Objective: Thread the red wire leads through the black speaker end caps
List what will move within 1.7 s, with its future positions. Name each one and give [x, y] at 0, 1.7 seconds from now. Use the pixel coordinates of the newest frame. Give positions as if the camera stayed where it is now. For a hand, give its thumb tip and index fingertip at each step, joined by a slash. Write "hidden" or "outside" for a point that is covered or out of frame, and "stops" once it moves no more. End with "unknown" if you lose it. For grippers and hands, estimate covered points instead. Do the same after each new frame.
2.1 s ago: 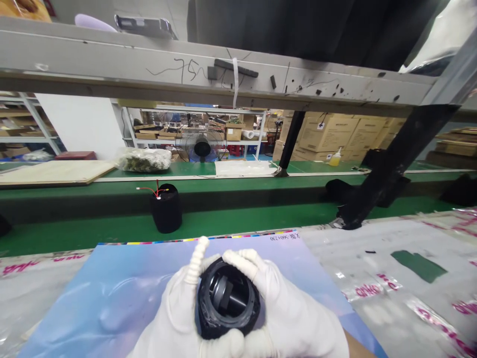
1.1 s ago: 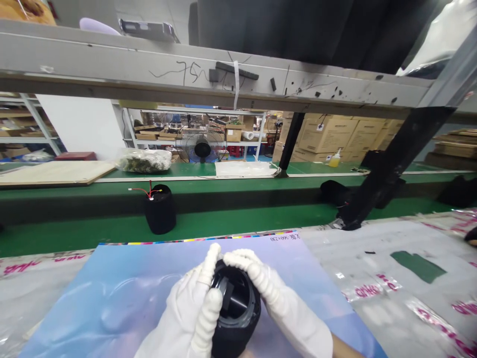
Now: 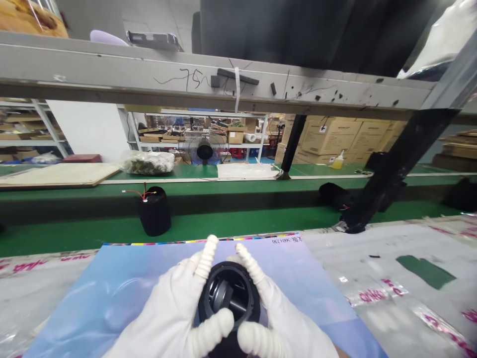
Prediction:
black fabric-covered speaker with red wires: [229, 306] [231, 291]
left hand: [222, 315]/[214, 248] [210, 278]/[182, 227]
right hand: [243, 342]/[233, 247] [243, 291]/[242, 242]

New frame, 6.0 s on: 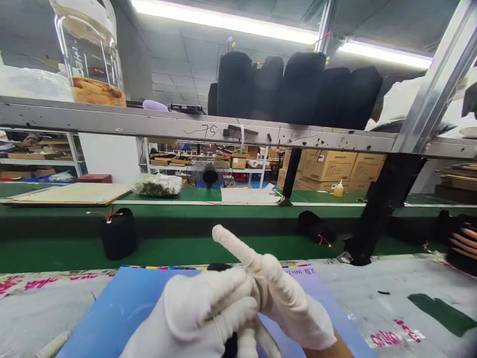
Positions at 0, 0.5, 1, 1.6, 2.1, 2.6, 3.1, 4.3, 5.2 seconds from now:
left hand: [255, 296]/[262, 301] [203, 238]/[213, 220] unknown
right hand: [264, 250]/[216, 233] [280, 261]/[219, 215] [232, 273]/[205, 236] [354, 256]/[278, 202] [214, 260]/[205, 241] [206, 278]/[200, 272] [272, 232]/[265, 221] [213, 259]/[207, 254] [249, 326]/[245, 304]

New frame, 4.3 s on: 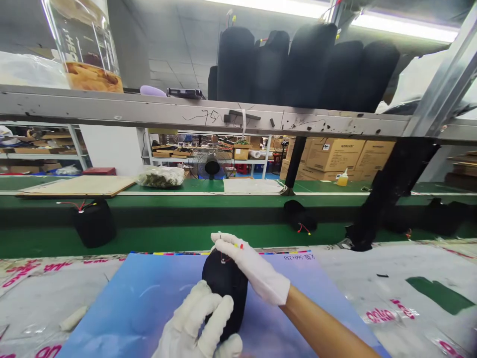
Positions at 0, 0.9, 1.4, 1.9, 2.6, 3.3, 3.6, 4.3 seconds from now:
black fabric-covered speaker with red wires: [225, 289] [228, 285] [229, 288] [228, 295] [227, 292] [228, 294] [219, 287] [217, 283]
left hand: [222, 325]/[224, 309] [222, 303]/[224, 296] [235, 299]/[229, 296] [229, 300]/[230, 283] [226, 315]/[232, 306] [207, 313]/[205, 288] [190, 290]/[198, 292] [219, 289]/[218, 284]
right hand: [214, 244]/[209, 240] [249, 303]/[245, 284] [236, 303]/[237, 298] [238, 316]/[240, 290] [231, 324]/[240, 306] [267, 287]/[259, 259] [249, 280]/[237, 259] [234, 289]/[226, 286]

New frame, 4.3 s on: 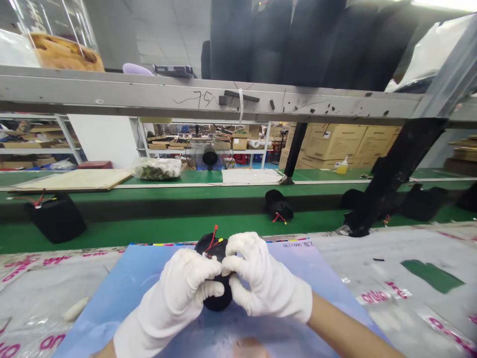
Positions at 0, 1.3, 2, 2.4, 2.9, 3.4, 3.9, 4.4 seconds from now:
black fabric-covered speaker with red wires: [216, 272] [235, 275] [232, 280] [232, 279] [237, 284] [233, 281] [229, 284] [225, 283]
left hand: [218, 278]/[217, 273] [238, 302]/[217, 269] [210, 303]/[216, 298] [232, 288]/[229, 292] [225, 282]/[235, 294] [231, 293]/[222, 271] [214, 303]/[228, 271] [213, 299]/[225, 282]
right hand: [234, 277]/[226, 274] [235, 212]/[218, 244] [251, 292]/[243, 283] [244, 279]/[242, 287] [265, 285]/[260, 263] [247, 294]/[238, 281] [246, 293]/[239, 295] [251, 296]/[232, 294]

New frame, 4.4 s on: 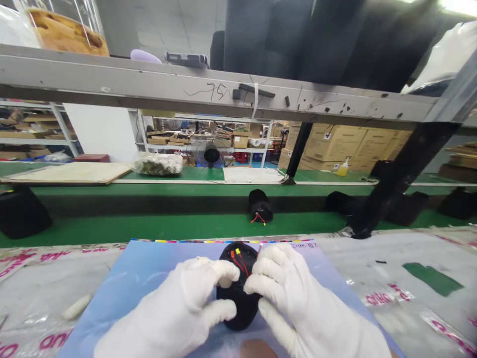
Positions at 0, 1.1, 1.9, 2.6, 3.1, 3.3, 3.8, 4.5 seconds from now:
black fabric-covered speaker with red wires: [238, 285] [243, 283] [239, 291] [236, 297] [239, 299] stops
right hand: [267, 300]/[247, 297] [250, 309]/[254, 298] [258, 303]/[256, 289] [228, 346]/[260, 260] [269, 268]/[251, 249] [248, 249]/[250, 265] [251, 258]/[253, 268] [261, 341]/[238, 255]

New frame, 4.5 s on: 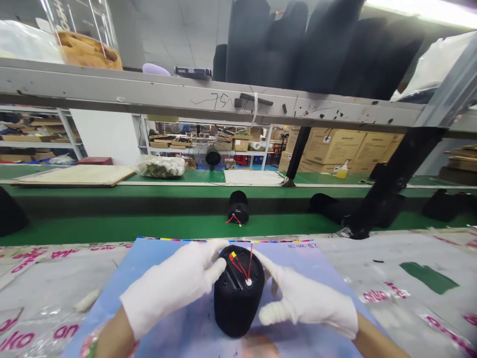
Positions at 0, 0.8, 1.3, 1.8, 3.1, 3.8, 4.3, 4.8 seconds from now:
black fabric-covered speaker with red wires: [238, 290] [188, 215] [177, 206] stops
black fabric-covered speaker with red wires: [238, 208] [238, 208] [229, 207] [229, 249] [248, 273] [247, 275] [248, 280] [249, 279]
right hand: [262, 327]/[240, 251] [185, 224]/[198, 200] [220, 195]/[224, 191] [231, 265]/[239, 213] [264, 314]/[249, 235] [257, 289]/[242, 241] [255, 235]/[242, 243] [254, 269]/[238, 234]

